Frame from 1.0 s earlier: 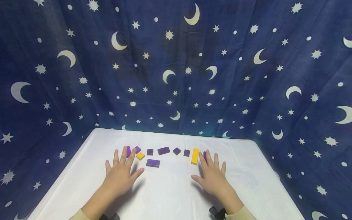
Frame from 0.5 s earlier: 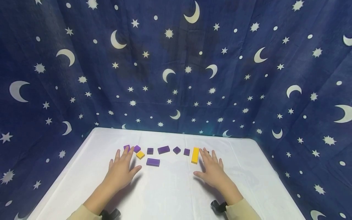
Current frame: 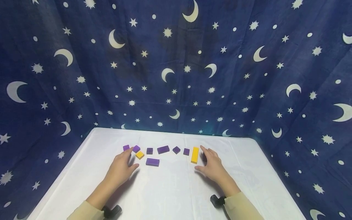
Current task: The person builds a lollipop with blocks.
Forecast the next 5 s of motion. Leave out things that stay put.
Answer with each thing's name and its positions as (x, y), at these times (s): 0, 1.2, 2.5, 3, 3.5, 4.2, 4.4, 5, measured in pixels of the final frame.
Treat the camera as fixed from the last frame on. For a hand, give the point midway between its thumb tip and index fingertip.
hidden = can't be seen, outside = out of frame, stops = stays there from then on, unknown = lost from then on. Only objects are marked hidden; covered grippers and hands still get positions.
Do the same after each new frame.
long yellow block: (195, 155) (195, 155) (195, 154) (195, 155) (192, 158) (188, 165) (185, 169) (179, 178)
small yellow square block: (140, 155) (140, 155) (140, 155) (140, 154) (140, 154) (142, 154) (145, 153) (154, 159)
left hand: (135, 157) (136, 158) (139, 157) (139, 157) (139, 157) (142, 156) (145, 156) (153, 161)
right hand: (199, 157) (198, 154) (196, 157) (196, 158) (193, 160) (188, 167) (187, 170) (180, 180)

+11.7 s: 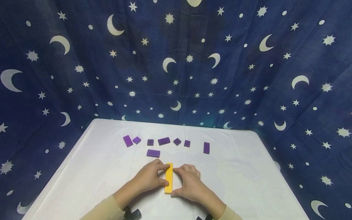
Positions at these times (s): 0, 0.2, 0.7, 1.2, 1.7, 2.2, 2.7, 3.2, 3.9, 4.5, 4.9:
right hand: (172, 183) (172, 183) (172, 183) (172, 183) (173, 182) (178, 176) (188, 166) (200, 158) (209, 151) (208, 148) (208, 148)

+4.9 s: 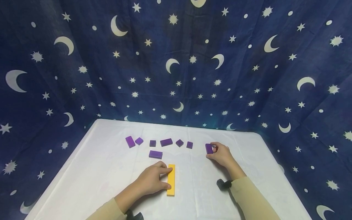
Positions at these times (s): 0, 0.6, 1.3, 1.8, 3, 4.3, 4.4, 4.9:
purple rectangular block: (209, 149) (208, 149) (201, 152) (194, 156) (177, 160) (172, 160) stops
right hand: (210, 150) (209, 151) (202, 153) (194, 158) (177, 162) stops

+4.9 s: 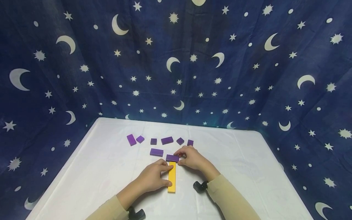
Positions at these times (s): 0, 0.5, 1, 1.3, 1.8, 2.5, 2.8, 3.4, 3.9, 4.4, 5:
right hand: (177, 161) (177, 161) (177, 161) (178, 161) (177, 161) (177, 162) (177, 161) (177, 161) (177, 161) (178, 160) (183, 153)

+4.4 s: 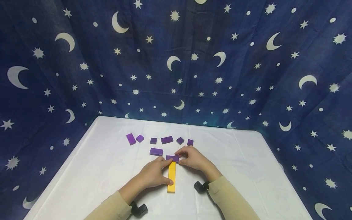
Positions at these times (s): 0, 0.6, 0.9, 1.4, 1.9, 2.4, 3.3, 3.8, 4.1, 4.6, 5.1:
small purple square block: (190, 142) (190, 142) (190, 142) (190, 142) (190, 142) (190, 143) (183, 148) (178, 151) (176, 152) stops
right hand: (178, 160) (183, 153) (187, 149) (192, 145) (193, 143) (193, 144) (185, 150) (180, 152) stops

